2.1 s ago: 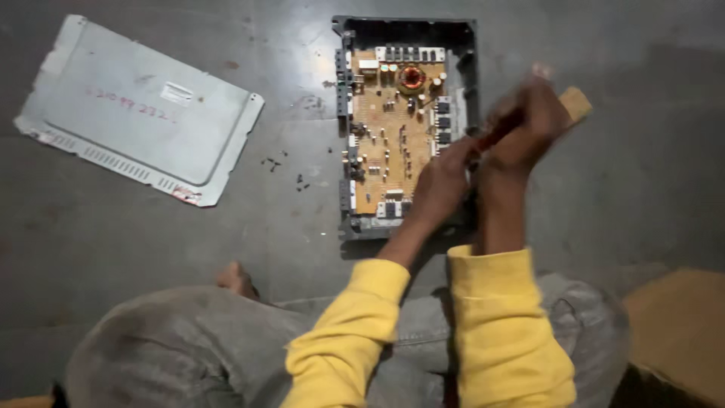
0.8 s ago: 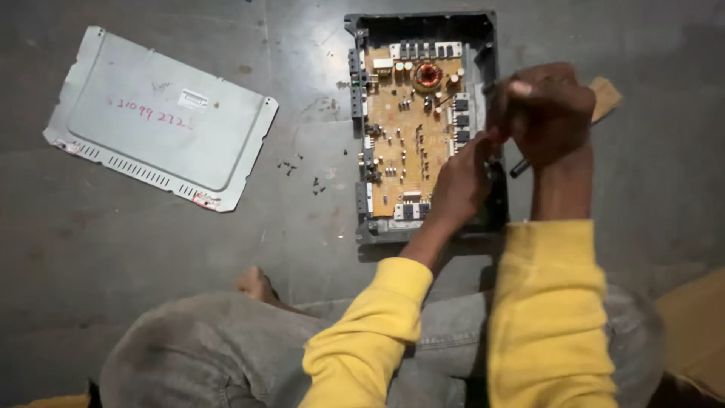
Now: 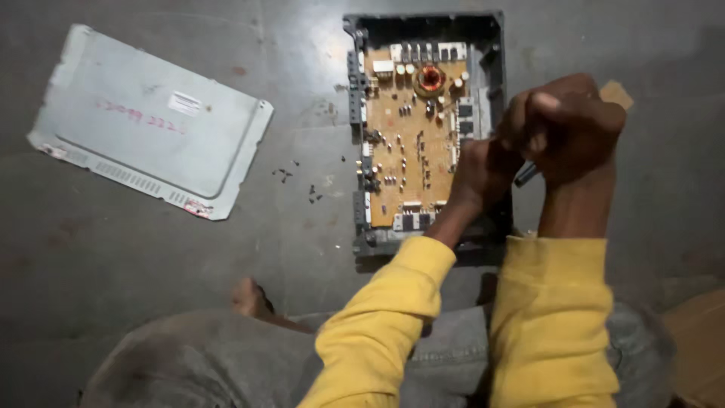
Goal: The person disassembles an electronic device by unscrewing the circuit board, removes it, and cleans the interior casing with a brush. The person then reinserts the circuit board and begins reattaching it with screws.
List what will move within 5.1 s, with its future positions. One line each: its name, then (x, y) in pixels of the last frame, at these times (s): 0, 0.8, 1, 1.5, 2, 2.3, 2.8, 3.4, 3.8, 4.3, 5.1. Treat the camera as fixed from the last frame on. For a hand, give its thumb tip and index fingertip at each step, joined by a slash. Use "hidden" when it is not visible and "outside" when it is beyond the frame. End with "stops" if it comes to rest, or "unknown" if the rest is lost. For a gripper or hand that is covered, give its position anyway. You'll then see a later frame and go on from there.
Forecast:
red-handled screwdriver: (510, 138) (523, 132) (522, 141) (539, 149) (564, 189) (564, 220) (571, 207) (584, 181) (580, 183) (601, 167) (611, 170)
left hand: (522, 148)/(516, 148) (516, 140)/(519, 137) (515, 143)/(507, 145) (538, 149)/(531, 159) (402, 150)/(388, 118) (318, 180)/(308, 170) (309, 174)/(302, 166) (300, 156)/(300, 155) (352, 167)/(353, 156) (388, 148)/(380, 128) (482, 166)/(492, 161)
right hand: (560, 68)/(546, 127) (601, 65)/(567, 106) (580, 90)/(568, 133) (619, 98)/(595, 137) (674, 163)/(636, 193) (677, 192)/(645, 220) (706, 186)/(658, 219) (703, 160)/(672, 187) (698, 165)/(671, 192) (724, 155)/(696, 183) outside/(709, 193)

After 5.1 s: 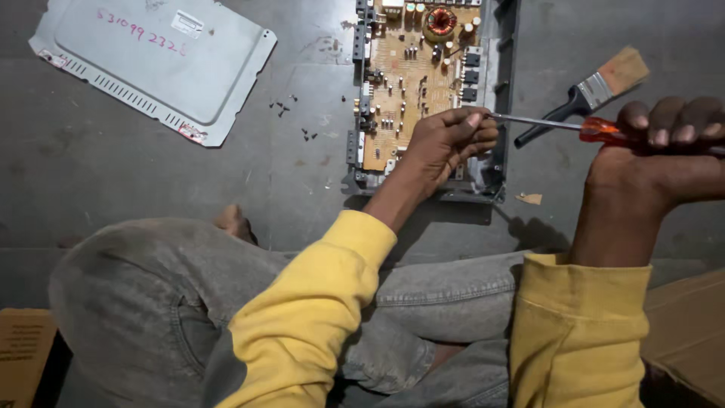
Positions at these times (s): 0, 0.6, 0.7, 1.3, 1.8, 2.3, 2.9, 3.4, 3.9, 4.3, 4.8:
red-handled screwdriver: (600, 130) (606, 133) (606, 136) (603, 178) (571, 188) (551, 175) (587, 173) (554, 182) (474, 192) (472, 172) (476, 167)
small black screw: (489, 114) (493, 124) (495, 126) (492, 158) (466, 163) (456, 155) (474, 150) hidden hidden hidden hidden
left hand: (474, 117)/(484, 115) (480, 125)/(489, 119) (481, 125)/(491, 120) (483, 161)/(491, 154) (453, 168)/(462, 160) (451, 160)/(458, 146) (463, 154)/(468, 143) (453, 168)/(461, 142) (438, 166)/(441, 151) (432, 171)/(444, 148) (436, 165)/(443, 155)
right hand: outside/(693, 152) outside/(705, 147) outside/(711, 146) outside/(715, 187) outside/(694, 195) (714, 147)/(660, 182) outside/(710, 194) (716, 139)/(655, 177) (525, 144)/(519, 176) (492, 139)/(503, 133) (501, 139)/(522, 121)

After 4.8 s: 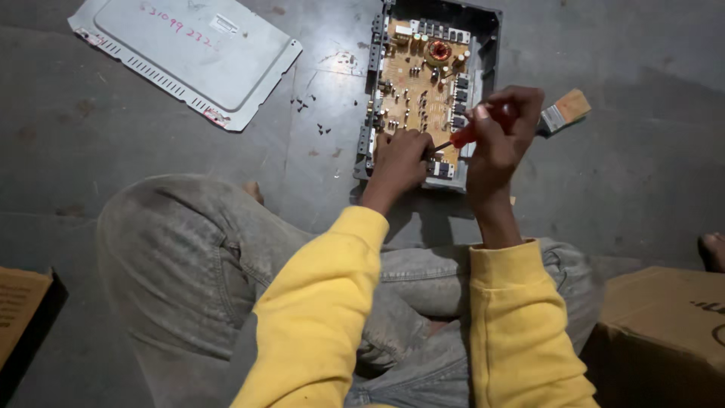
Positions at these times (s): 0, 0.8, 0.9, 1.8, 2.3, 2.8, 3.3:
red-handled screwdriver: (464, 136) (554, 145) (550, 142) (529, 143) (497, 126) stops
left hand: (423, 161)/(429, 152) (454, 155)/(451, 143) (452, 156)/(451, 140) (446, 163)/(458, 146) (437, 155)/(442, 142) (446, 155)/(435, 151) (442, 152)/(433, 151)
right hand: (484, 113)/(500, 100) (653, 122)/(643, 128) (647, 121)/(634, 130) (609, 101)/(605, 105) (518, 105)/(558, 79) (531, 105)/(575, 84) (527, 104)/(567, 87)

